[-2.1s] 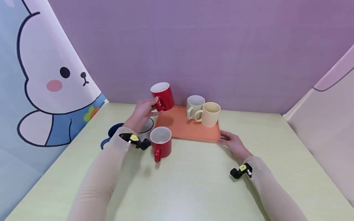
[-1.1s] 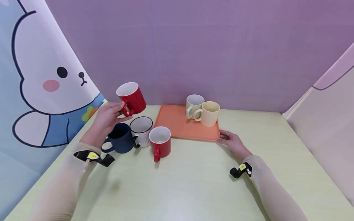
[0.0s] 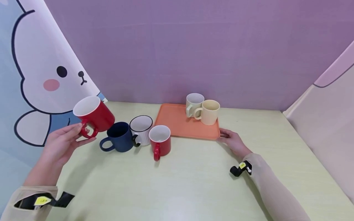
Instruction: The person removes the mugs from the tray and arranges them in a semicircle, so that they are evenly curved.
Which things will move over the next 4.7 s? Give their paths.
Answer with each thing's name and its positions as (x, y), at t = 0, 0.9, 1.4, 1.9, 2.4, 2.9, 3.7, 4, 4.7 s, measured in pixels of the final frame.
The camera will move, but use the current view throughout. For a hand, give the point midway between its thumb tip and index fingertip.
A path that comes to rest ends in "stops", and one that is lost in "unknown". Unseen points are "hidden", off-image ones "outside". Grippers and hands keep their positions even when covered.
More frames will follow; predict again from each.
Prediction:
large red mug: (94, 115) (91, 139) (97, 153) (103, 156) stops
left hand: (82, 123) (73, 151) (78, 166) (85, 170) (88, 170) (88, 169) (75, 155) (83, 147) (119, 132)

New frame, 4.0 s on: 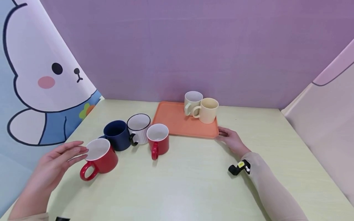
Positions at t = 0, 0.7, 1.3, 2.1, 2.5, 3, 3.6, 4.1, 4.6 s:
left hand: (79, 147) (116, 131) (144, 114) (171, 102) (180, 100) (184, 102) (187, 106) stops

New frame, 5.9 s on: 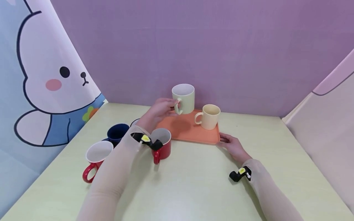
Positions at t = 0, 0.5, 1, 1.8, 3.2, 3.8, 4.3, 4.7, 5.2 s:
pale green mug: (184, 99) (171, 103) (154, 112) (125, 134) (112, 175) (109, 178) stops
left hand: (178, 103) (163, 108) (142, 120) (102, 146) (84, 186) (81, 189) (82, 190) (82, 189) (75, 180)

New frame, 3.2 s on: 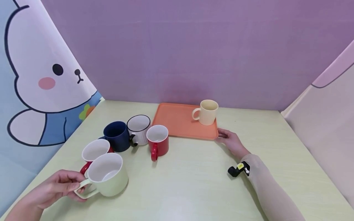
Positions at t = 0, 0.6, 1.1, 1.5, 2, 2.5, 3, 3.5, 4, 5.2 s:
left hand: (81, 186) (78, 189) (78, 189) (79, 188) (71, 180) (72, 161) (100, 131) (130, 111) (156, 104) (191, 107)

